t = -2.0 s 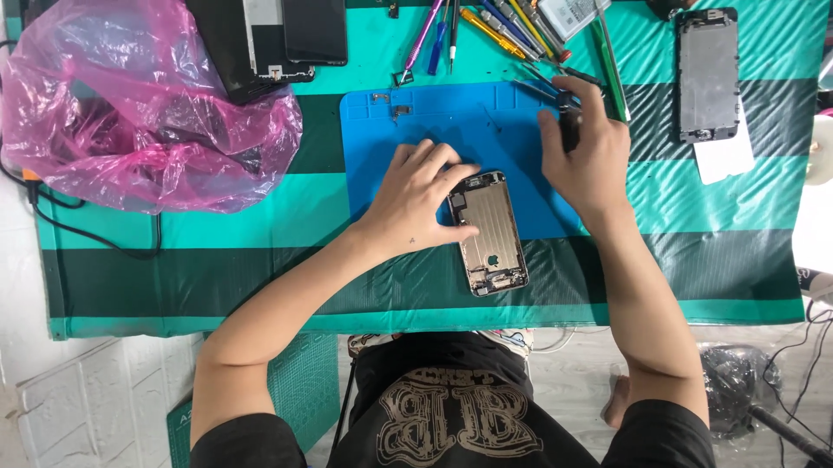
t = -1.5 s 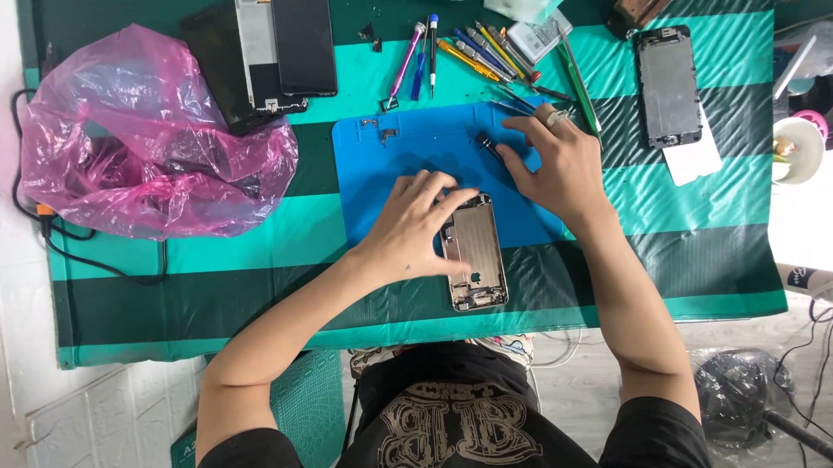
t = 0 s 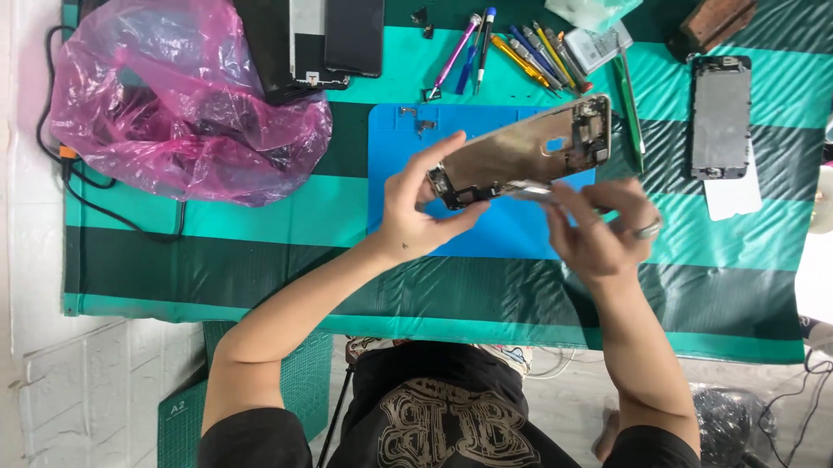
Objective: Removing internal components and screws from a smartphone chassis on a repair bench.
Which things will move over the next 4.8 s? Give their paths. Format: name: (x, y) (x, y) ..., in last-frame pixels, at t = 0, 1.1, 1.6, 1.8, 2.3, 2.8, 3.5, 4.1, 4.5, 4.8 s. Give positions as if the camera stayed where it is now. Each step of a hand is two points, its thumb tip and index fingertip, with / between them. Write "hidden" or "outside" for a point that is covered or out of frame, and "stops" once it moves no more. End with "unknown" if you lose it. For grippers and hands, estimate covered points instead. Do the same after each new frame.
gold smartphone chassis: (521, 153) (513, 129) (503, 120) (505, 120) (508, 120) (506, 118) (506, 123) (509, 125) (537, 138) (539, 144)
blue metal tweezers: (544, 194) (500, 210) (492, 203) (490, 203) (491, 202) (492, 204) (490, 203) (523, 185) (544, 196) (544, 215)
left hand: (484, 203)/(458, 132) (468, 195)/(439, 148) (476, 195)/(440, 129) (471, 197)/(443, 135) (468, 194)/(448, 143) (464, 194)/(446, 142) (455, 197)/(440, 154) (478, 198)/(441, 106) (482, 220)/(463, 113) (482, 228)/(467, 118)
right hand: (551, 202)/(556, 185) (506, 208)/(494, 209) (488, 200)/(492, 194) (500, 201)/(495, 198) (486, 200)/(490, 196) (489, 201)/(490, 199) (485, 202)/(488, 198) (517, 187)/(529, 180) (532, 198)/(554, 187) (526, 212)/(551, 203)

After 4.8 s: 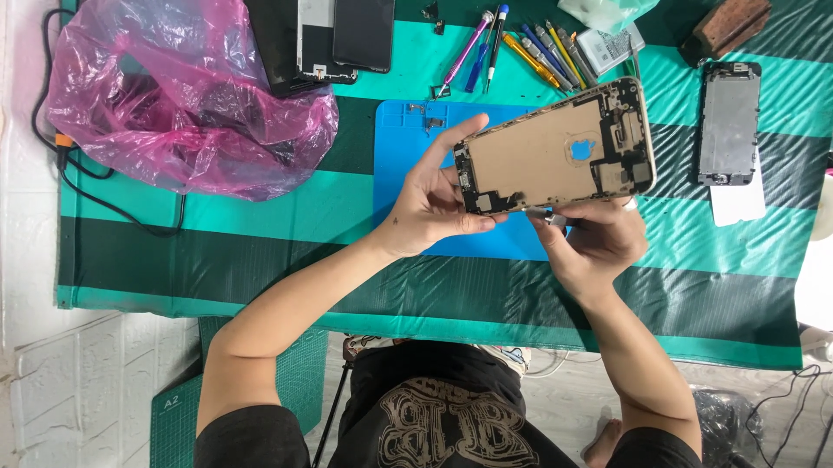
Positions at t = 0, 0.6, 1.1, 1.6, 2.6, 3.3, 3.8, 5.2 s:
gold smartphone chassis: (553, 147) (545, 161) (519, 112) (522, 126) (527, 134) (526, 134) (525, 134) (522, 126)
blue metal tweezers: (553, 218) (542, 229) (511, 201) (509, 204) (504, 211) (501, 209) (497, 208) (502, 198)
left hand: (493, 229)/(480, 118) (491, 230)/(481, 121) (485, 188)/(446, 112) (484, 187)/(476, 135) (473, 191)/(480, 151) (477, 189)/(479, 148) (477, 194)/(479, 151) (487, 192)/(482, 131)
right hand: (536, 215)/(561, 206) (529, 220)/(552, 219) (506, 205)/(514, 195) (498, 199)/(498, 191) (491, 206)/(487, 195) (489, 203)/(486, 196) (489, 204)/(487, 197) (496, 198)/(491, 186)

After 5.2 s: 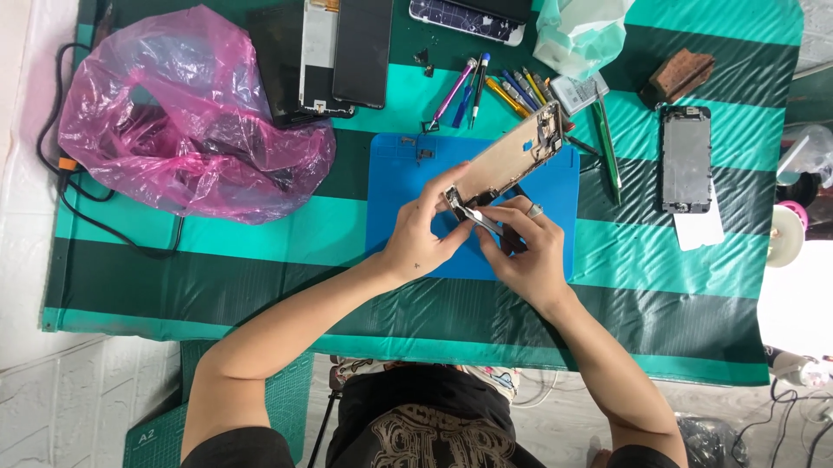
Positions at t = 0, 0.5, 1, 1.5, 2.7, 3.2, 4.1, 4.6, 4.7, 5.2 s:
gold smartphone chassis: (505, 159) (497, 157) (498, 155) (518, 179) (515, 188) (512, 161) (513, 162) (515, 168) (519, 170) (532, 185)
blue metal tweezers: (488, 224) (484, 217) (484, 212) (494, 212) (498, 213) (496, 215) (512, 210) (550, 209) (585, 210) (615, 210)
left hand: (474, 219)/(469, 163) (472, 217)/(461, 160) (470, 213)/(459, 153) (471, 223)/(485, 172) (475, 225)/(483, 164) (477, 217)/(469, 158) (456, 207)/(461, 164) (459, 207)/(462, 158) (461, 201)/(468, 160) (448, 181)/(462, 143)
right hand: (483, 224)/(478, 212) (483, 218)/(477, 203) (492, 211)/(483, 203) (504, 210)/(487, 207) (506, 203)/(501, 204) (492, 213)/(490, 201) (493, 211)/(502, 195) (507, 202)/(533, 187) (532, 194)/(584, 182) (558, 199)/(568, 207)

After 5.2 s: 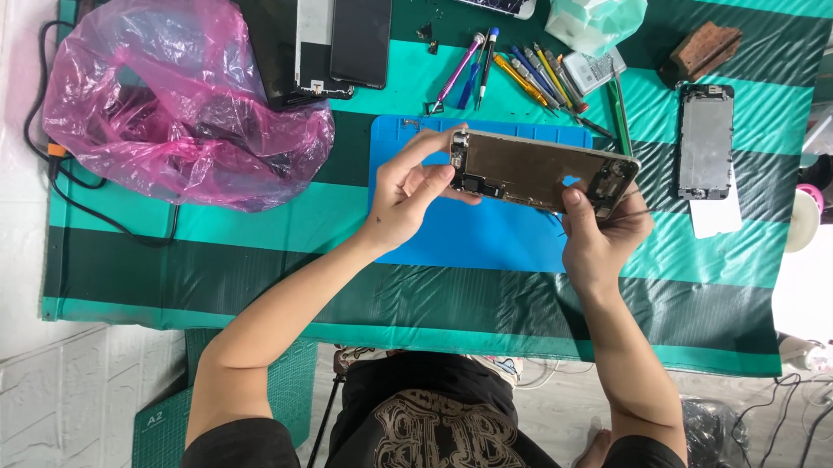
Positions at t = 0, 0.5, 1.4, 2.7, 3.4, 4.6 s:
gold smartphone chassis: (543, 172) (544, 169) (514, 162) (496, 109) (500, 116) (508, 130)
black precision screwdriver: (542, 199) (542, 199) (542, 199) (542, 199) (537, 182) (596, 176)
blue metal tweezers: (630, 198) (627, 202) (609, 168) (568, 180) (571, 161) (571, 161)
left hand: (454, 167)/(469, 127) (449, 166)/(453, 131) (436, 171)/(448, 128) (471, 189)/(465, 133) (474, 195)/(466, 140) (479, 202)/(473, 153)
right hand: (569, 186)/(580, 193) (570, 183)/(583, 187) (556, 178)/(565, 175) (559, 173)/(562, 164) (528, 187)/(534, 177) (575, 193)/(591, 162)

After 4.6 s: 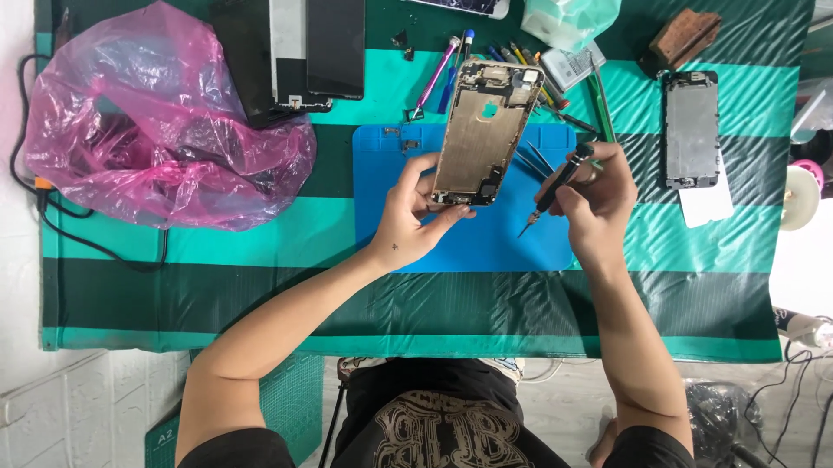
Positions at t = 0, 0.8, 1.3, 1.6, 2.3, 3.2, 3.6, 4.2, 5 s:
gold smartphone chassis: (485, 133) (478, 139) (513, 166) (519, 178) (489, 164) (453, 128) (450, 127) (479, 142) (499, 119)
black precision screwdriver: (557, 185) (576, 172) (588, 168) (613, 166) (585, 175) (567, 182) (565, 182) (531, 177) (569, 180)
left hand: (463, 206)/(452, 158) (471, 212)/(453, 162) (479, 239)/(476, 185) (478, 238)/(482, 193) (479, 238)/(471, 183) (471, 210)/(445, 155) (467, 205)/(440, 149) (477, 223)/(454, 146) (608, 354)/(608, 342)
right hand: (557, 191)/(572, 159) (575, 172)/(606, 156) (600, 165)/(626, 153) (631, 161)/(638, 146) (598, 161)/(593, 145) (576, 163)/(559, 151) (584, 164)/(567, 151) (512, 179)/(500, 176) (524, 161)/(512, 148)

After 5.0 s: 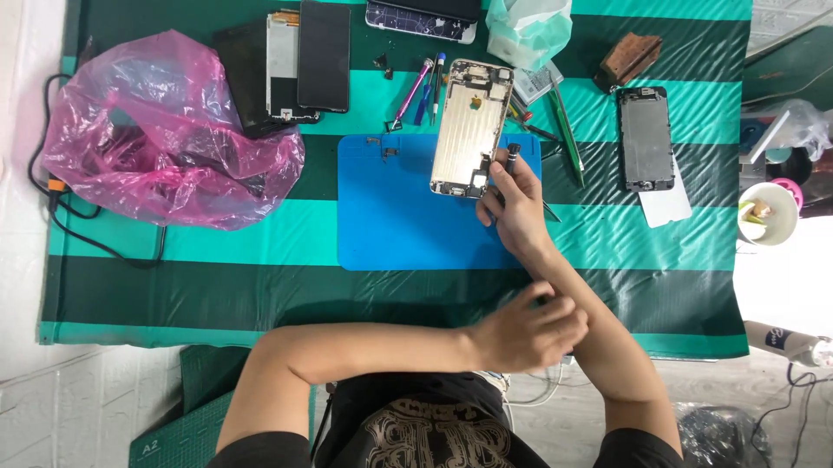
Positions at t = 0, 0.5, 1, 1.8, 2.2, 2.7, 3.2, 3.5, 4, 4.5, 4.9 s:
gold smartphone chassis: (470, 129) (461, 134) (472, 127) (451, 141) (444, 142) (464, 135) (448, 147) (444, 149) (448, 146) (466, 143) (455, 139)
black precision screwdriver: (512, 165) (506, 164) (517, 157) (499, 165) (492, 165) (508, 174) (501, 189) (497, 194) (500, 188) (512, 181) (519, 173)
left hand: (572, 341)/(574, 332) (577, 348)/(568, 335) (581, 304)/(585, 294) (631, 292)/(612, 303) (608, 292)/(601, 285) (469, 198)/(474, 177) (462, 195)/(465, 180) (453, 192)/(453, 182) (448, 190)/(450, 194) (440, 183)/(418, 129) (455, 193)/(455, 195)
right hand: (494, 166)/(483, 155) (491, 167)/(480, 158) (504, 156)/(492, 146) (481, 165)/(468, 160) (477, 171)/(464, 166) (488, 177)/(476, 164) (476, 192)/(470, 176) (473, 196)/(466, 179) (470, 194)/(463, 182) (485, 188)/(480, 183) (499, 181)/(487, 174)

